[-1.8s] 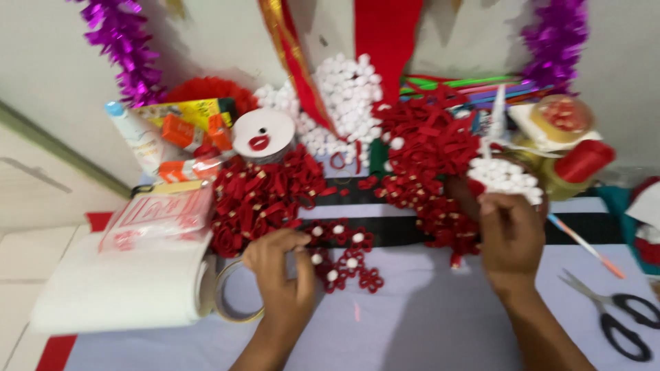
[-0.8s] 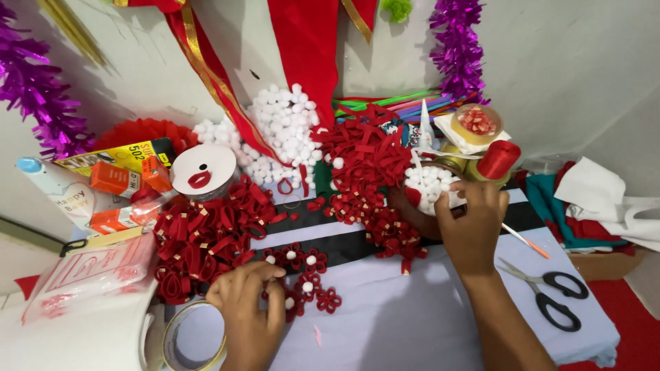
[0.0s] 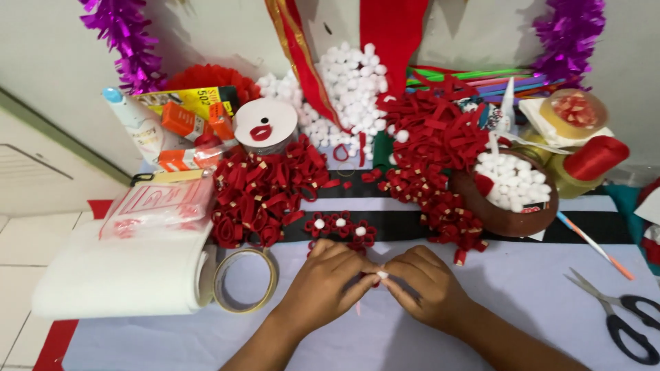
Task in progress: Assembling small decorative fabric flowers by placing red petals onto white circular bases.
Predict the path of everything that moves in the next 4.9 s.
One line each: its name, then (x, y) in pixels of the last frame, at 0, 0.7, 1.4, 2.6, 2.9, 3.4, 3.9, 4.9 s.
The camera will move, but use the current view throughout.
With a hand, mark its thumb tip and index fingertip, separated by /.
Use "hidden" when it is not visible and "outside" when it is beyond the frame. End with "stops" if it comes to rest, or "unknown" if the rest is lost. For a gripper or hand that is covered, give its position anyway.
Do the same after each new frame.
left hand: (378, 277)/(373, 273) (342, 251)/(355, 244) (343, 250)/(354, 247) (311, 240)/(325, 227) (331, 242)/(344, 233) (361, 231)/(372, 226) (347, 214)/(359, 212) (343, 230)/(359, 237)
right hand: (383, 279)/(384, 270) (376, 280)/(373, 270) (378, 281)/(374, 273) (485, 203)/(476, 202) (434, 229)/(439, 216) (435, 241)/(433, 225) (424, 225)/(426, 221) (413, 234)/(415, 223)

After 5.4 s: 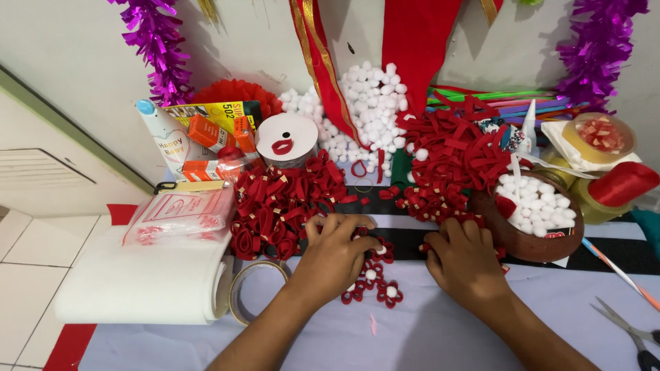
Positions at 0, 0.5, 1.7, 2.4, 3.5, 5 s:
left hand: (358, 247)/(377, 251) (358, 249)/(380, 245) (359, 244)/(364, 244) (363, 247)/(366, 248) (363, 244)/(368, 244) (349, 235)/(349, 230)
right hand: (431, 252)/(431, 240) (430, 251)/(429, 235) (415, 263)/(388, 247) (414, 265)/(384, 250) (414, 266)/(387, 250) (439, 239)/(426, 232)

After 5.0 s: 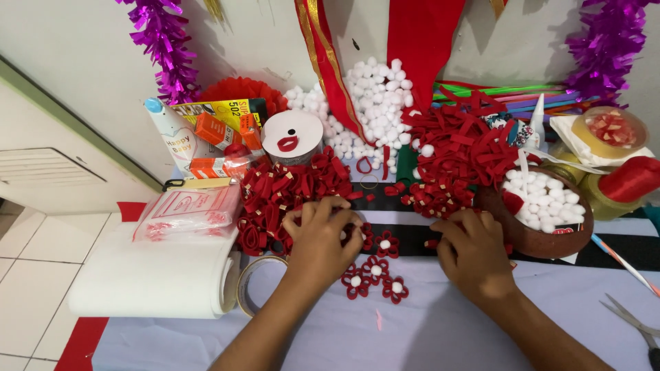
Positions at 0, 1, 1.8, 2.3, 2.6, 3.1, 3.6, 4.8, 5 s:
white pom-pom: hidden (360, 227) (359, 262) stops
left hand: (355, 232)/(356, 227) (356, 229)/(356, 226) (345, 209)/(351, 199) (333, 199)/(341, 190) (333, 200)/(339, 191) (333, 200)/(340, 191) (344, 214)/(347, 207) (363, 246)/(354, 227) (361, 248)/(353, 227)
right hand: (446, 236)/(433, 229) (437, 239)/(426, 228) (403, 266)/(396, 259) (360, 257)/(369, 266) (357, 260)/(365, 264) (358, 260)/(364, 264) (413, 205)/(422, 207) (375, 228)/(374, 227) (374, 228)/(374, 229)

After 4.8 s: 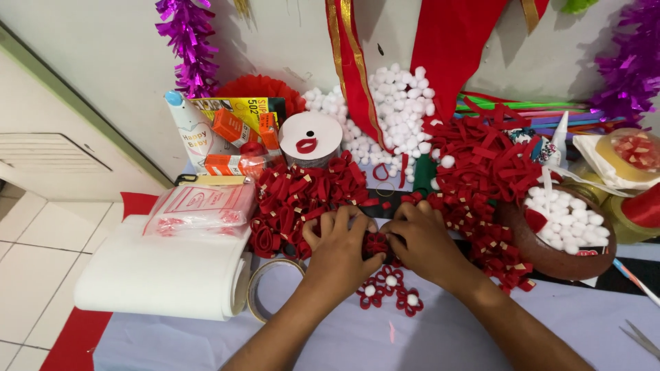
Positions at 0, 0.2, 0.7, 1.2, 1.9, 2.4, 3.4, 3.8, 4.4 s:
white pom-pom: (374, 273) (374, 273) (374, 273) (375, 260) (378, 242) (379, 244) (379, 244) (379, 244) hidden
left hand: (378, 257)/(370, 236) (375, 258)/(369, 237) (361, 230)/(366, 224) (361, 224)/(367, 220) (366, 222)/(371, 211) (365, 222)/(372, 212) (364, 222)/(375, 217) (373, 232)/(383, 228) (385, 241)/(400, 238)
right hand: (389, 238)/(387, 238) (388, 239)/(387, 239) (458, 198)/(457, 199) (423, 231)/(420, 229) (381, 244)/(377, 240) (389, 238)/(380, 233) (448, 256)/(453, 247) (450, 263)/(451, 254) (440, 275)/(432, 277)

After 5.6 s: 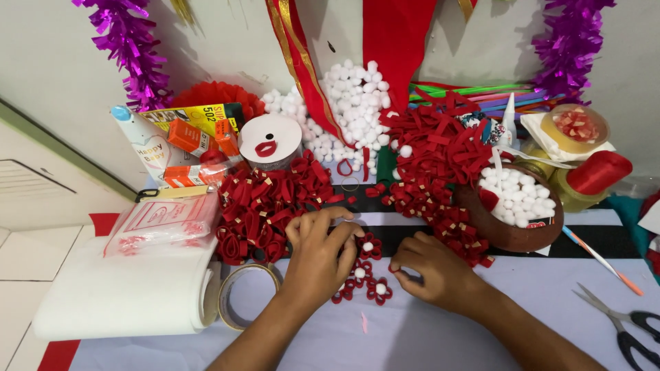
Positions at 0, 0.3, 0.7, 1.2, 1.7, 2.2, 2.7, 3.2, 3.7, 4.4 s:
right hand: (397, 273)/(395, 273) (397, 275)/(394, 272) (400, 274)/(399, 270) (445, 206)/(445, 205) (463, 225)/(466, 218) (436, 223)/(436, 218) (409, 263)/(399, 256) (402, 266)/(403, 264) (405, 258)/(401, 257) (394, 272)/(396, 270)

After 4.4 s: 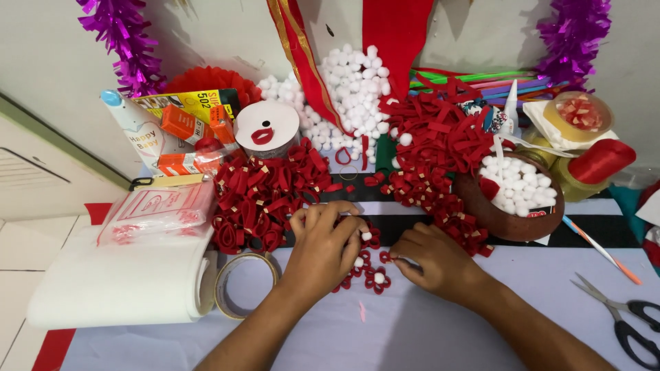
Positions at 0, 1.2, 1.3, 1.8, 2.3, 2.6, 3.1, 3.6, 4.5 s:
red fabric petal loop: hidden hidden hidden hidden hidden hidden (431, 213) (402, 247) (395, 256)
left hand: (354, 234)/(363, 233) (354, 235)/(363, 235) (355, 232)/(365, 232) (355, 232)/(367, 235) (355, 232)/(366, 236) (354, 234)/(367, 238) (355, 233)/(366, 237) (395, 269)/(390, 249) (393, 258)/(384, 255)
right hand: (393, 262)/(395, 259) (471, 192)/(474, 196) (468, 201)/(463, 209) (438, 216)/(442, 214) (438, 218)/(442, 213) (442, 212)/(444, 214) (433, 218)/(432, 206) (400, 254)/(404, 248) (395, 271)/(393, 249)

